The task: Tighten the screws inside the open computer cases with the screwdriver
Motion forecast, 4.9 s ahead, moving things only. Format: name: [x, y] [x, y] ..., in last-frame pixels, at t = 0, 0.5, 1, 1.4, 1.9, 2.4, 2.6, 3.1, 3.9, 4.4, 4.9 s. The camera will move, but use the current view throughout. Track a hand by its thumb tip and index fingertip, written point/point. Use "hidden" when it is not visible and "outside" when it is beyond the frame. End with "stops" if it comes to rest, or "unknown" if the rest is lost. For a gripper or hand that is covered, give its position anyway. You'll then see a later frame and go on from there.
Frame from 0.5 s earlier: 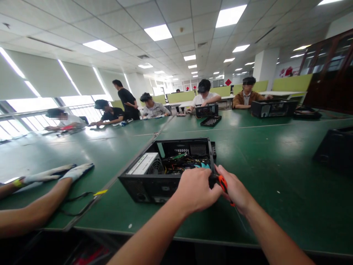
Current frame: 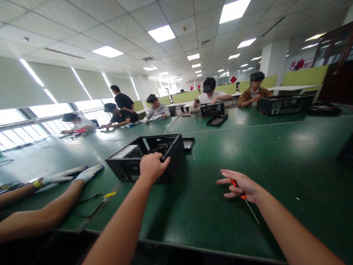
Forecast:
orange and black screwdriver: [242, 194] [232, 194] [218, 187] [212, 180] [207, 176] [204, 173] stops
black computer case with teal fan: [146, 157] [88, 165] stops
left hand: [169, 158]/[163, 159] [181, 163]/[180, 154] [214, 194]/[214, 182] [210, 183]/[210, 178] [202, 175]/[201, 170] [197, 171]/[196, 166] [198, 171]/[197, 167] [199, 172]/[198, 169] stops
right hand: [223, 172]/[221, 170] [225, 183]/[217, 176] [216, 184]/[213, 188] [216, 183]/[213, 187] [217, 179]/[215, 187] stops

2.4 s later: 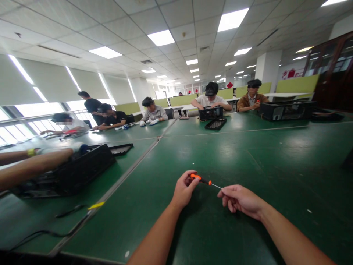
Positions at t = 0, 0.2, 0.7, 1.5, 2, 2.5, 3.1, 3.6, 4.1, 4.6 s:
left hand: [199, 179]/[197, 173] [199, 179]/[197, 174] [200, 181]/[199, 176] [200, 181]/[199, 177] [200, 181]/[199, 177] [200, 181]/[199, 178] [200, 181]/[200, 177] [200, 181]/[199, 177] [199, 181]/[199, 178] [204, 189]/[201, 181]

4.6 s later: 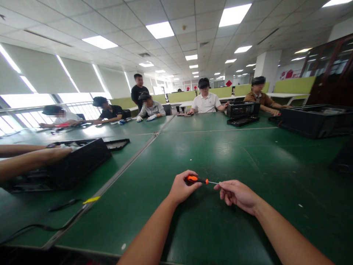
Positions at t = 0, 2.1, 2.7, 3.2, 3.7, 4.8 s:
orange and black screwdriver: [202, 180] hidden [344, 170] [322, 157] [316, 159] [310, 155]
black computer case with blue motherboard and red card: [344, 155] hidden [250, 198] [242, 198] [235, 190] [236, 201]
black CPU cooler fan: hidden [264, 234] [264, 234] [264, 234] hidden [220, 173]
left hand: [201, 184]/[198, 177] [234, 207]/[245, 199] [230, 197]/[225, 211] [279, 195]/[290, 197] [325, 261]/[313, 234] [220, 182]/[222, 166]

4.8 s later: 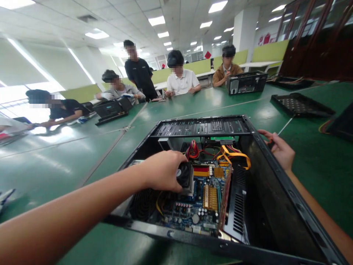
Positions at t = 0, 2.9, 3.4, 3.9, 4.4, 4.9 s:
orange and black screwdriver: [273, 138] [200, 165] [202, 175] [186, 169] [165, 183] [171, 182]
black computer case with blue motherboard and red card: [212, 188] hidden hidden [174, 192] [163, 192] [164, 193]
black CPU cooler fan: [185, 175] [189, 189] stops
right hand: [273, 134]/[261, 131] [196, 167]/[195, 168] [198, 178]/[200, 176] [183, 167]/[185, 162] [165, 184]/[165, 185] [170, 186]/[173, 183]

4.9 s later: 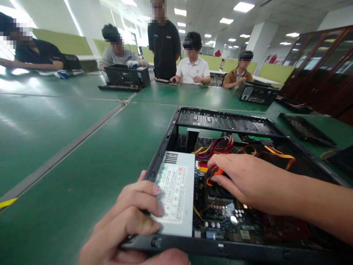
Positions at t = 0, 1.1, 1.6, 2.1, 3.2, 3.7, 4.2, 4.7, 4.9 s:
orange and black screwdriver: [214, 175] [211, 160] [290, 208] outside [250, 202] [267, 212] [262, 203] [258, 206] [259, 207]
black computer case with blue motherboard and red card: [226, 188] [226, 188] [263, 196] [241, 185] [158, 146] [127, 138] [74, 124] [72, 123] [72, 123]
black CPU cooler fan: [217, 193] [217, 193] [217, 193] [228, 185] hidden hidden hidden hidden hidden
left hand: [183, 252]/[150, 244] [187, 254]/[151, 246] [185, 246]/[172, 244] [227, 208]/[226, 176] [226, 178]/[209, 173] [163, 160]/[145, 163] [88, 138]/[73, 136] [124, 170]/[124, 161] [146, 185]/[147, 182]
right hand: [215, 180]/[214, 176] [204, 161]/[206, 160] unknown

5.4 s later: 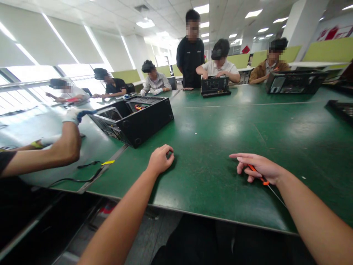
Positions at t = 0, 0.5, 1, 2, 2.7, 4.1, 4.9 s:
orange and black screwdriver: [262, 179] [262, 178] [263, 180] [265, 180] [264, 181] [262, 177] [240, 163]
left hand: [172, 155]/[173, 154] [169, 150]/[168, 150] [166, 160]/[170, 158] [165, 173]/[164, 175] [170, 174]/[164, 177] [186, 159]/[182, 161] [195, 154]/[189, 159]

